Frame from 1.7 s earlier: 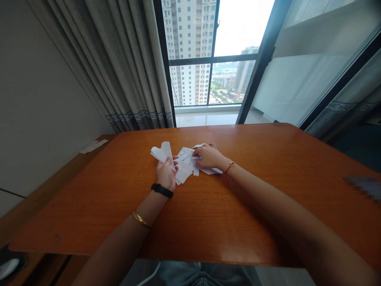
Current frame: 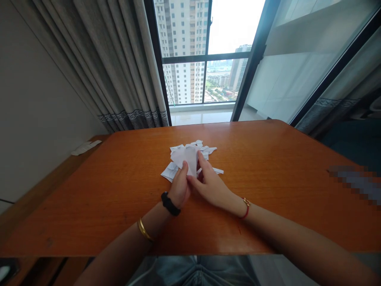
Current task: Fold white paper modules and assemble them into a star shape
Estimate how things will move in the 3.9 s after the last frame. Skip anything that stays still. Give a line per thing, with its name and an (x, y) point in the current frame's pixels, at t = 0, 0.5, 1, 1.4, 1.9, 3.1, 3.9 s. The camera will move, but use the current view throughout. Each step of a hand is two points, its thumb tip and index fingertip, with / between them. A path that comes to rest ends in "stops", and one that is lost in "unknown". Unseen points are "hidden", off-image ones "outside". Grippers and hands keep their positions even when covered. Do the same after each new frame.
stack of tapered white paper modules: (183, 159) (190, 162) (188, 172) (189, 172) (186, 171) (194, 160) (199, 159)
left hand: (189, 160)/(198, 157) (198, 169)/(191, 154) (199, 172)/(189, 162) (199, 172)/(190, 165) (190, 165)/(187, 161) (193, 162)/(197, 161) (197, 165)/(200, 172)
right hand: (190, 176)/(192, 157) (198, 173)/(200, 178) (194, 178)/(197, 187) (193, 177)/(197, 187) (192, 182)/(197, 192) (196, 176)/(196, 182) (198, 173)/(201, 183)

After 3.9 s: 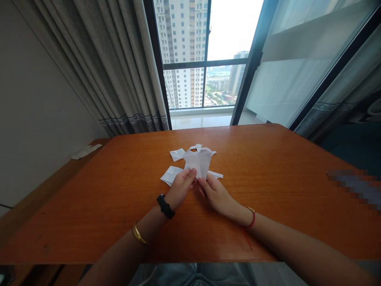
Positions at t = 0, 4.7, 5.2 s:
stack of tapered white paper modules: (198, 163) (245, 135) (245, 135)

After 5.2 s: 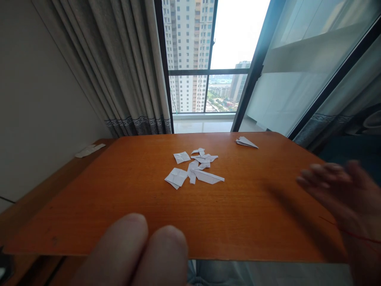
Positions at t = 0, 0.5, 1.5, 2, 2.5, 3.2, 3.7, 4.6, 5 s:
long white paper module: (209, 177) (204, 180) (208, 165) (202, 169) (207, 164) (203, 171) (199, 180) (208, 170) (223, 154)
long white paper module: (192, 172) (192, 172) (195, 178) (197, 194) (196, 195) (201, 175) hidden hidden hidden
right hand: (319, 176)/(304, 183) (210, 183)/(214, 180) (215, 171)/(215, 169) (212, 174)/(212, 167) (215, 171)/(215, 172) (209, 178)/(208, 172) (210, 183)/(205, 181) (218, 173)/(215, 173) (227, 160)/(227, 159)

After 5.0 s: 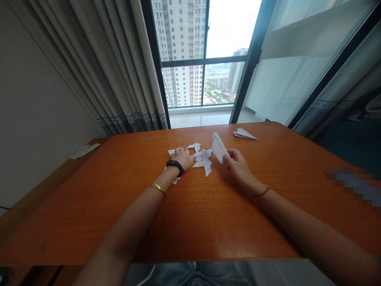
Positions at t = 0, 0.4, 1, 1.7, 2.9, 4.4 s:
long white paper module: (219, 148) (218, 148) (195, 176) (199, 183) (194, 182) (250, 145)
long white paper module: (199, 155) (189, 148) (194, 171) hidden hidden hidden
left hand: (196, 158)/(189, 156) (184, 149)/(184, 144) (193, 175)/(191, 171) (196, 185)/(193, 183) (193, 186)/(189, 185) (195, 182)/(192, 181)
right hand: (223, 155)/(223, 153) (222, 155)/(221, 152) (208, 176)/(203, 175) (208, 185)/(206, 183) (207, 183)/(208, 184) (260, 138)/(260, 137)

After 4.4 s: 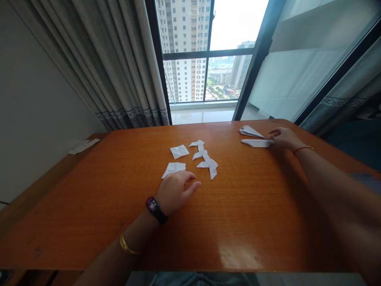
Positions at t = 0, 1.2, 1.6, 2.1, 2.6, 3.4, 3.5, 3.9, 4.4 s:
butterfly-shaped white paper module: (209, 166) (178, 168) (178, 168) (184, 169) (183, 170) (178, 168) (179, 167) (193, 165) (200, 167)
butterfly-shaped white paper module: (201, 155) (200, 156) (202, 158) (182, 166) (183, 166) (178, 167) (178, 165) hidden hidden
butterfly-shaped white paper module: (198, 145) (198, 145) (198, 145) (198, 145) (198, 145) (201, 151) (202, 150) (200, 165) (201, 166)
left hand: (199, 183)/(196, 181) (181, 167)/(184, 164) (180, 165)/(185, 162) (176, 162)/(189, 160) (185, 168)/(189, 161) (180, 167)/(183, 160) (180, 166)/(183, 159) (199, 165)/(204, 162) (199, 164)/(208, 160)
right hand: (268, 136)/(268, 135) (200, 160)/(199, 160) (201, 155)/(204, 151) (191, 179)/(185, 178) (188, 185)/(184, 184) (203, 153)/(201, 147) (204, 151)/(205, 149) (201, 170)/(205, 171) (202, 170)/(208, 169)

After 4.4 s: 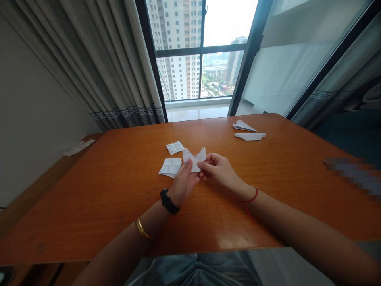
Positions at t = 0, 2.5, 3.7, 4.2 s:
butterfly-shaped white paper module: (194, 160) (257, 149) stops
stack of square white paper modules: (170, 167) (172, 167) (200, 167) (205, 161)
left hand: (192, 157)/(202, 153) (175, 169)/(166, 163) (177, 147)/(171, 148) (179, 146)/(174, 146)
right hand: (196, 163)/(202, 162) (258, 149)/(264, 144) (202, 166)/(200, 166) (206, 158)/(205, 162)

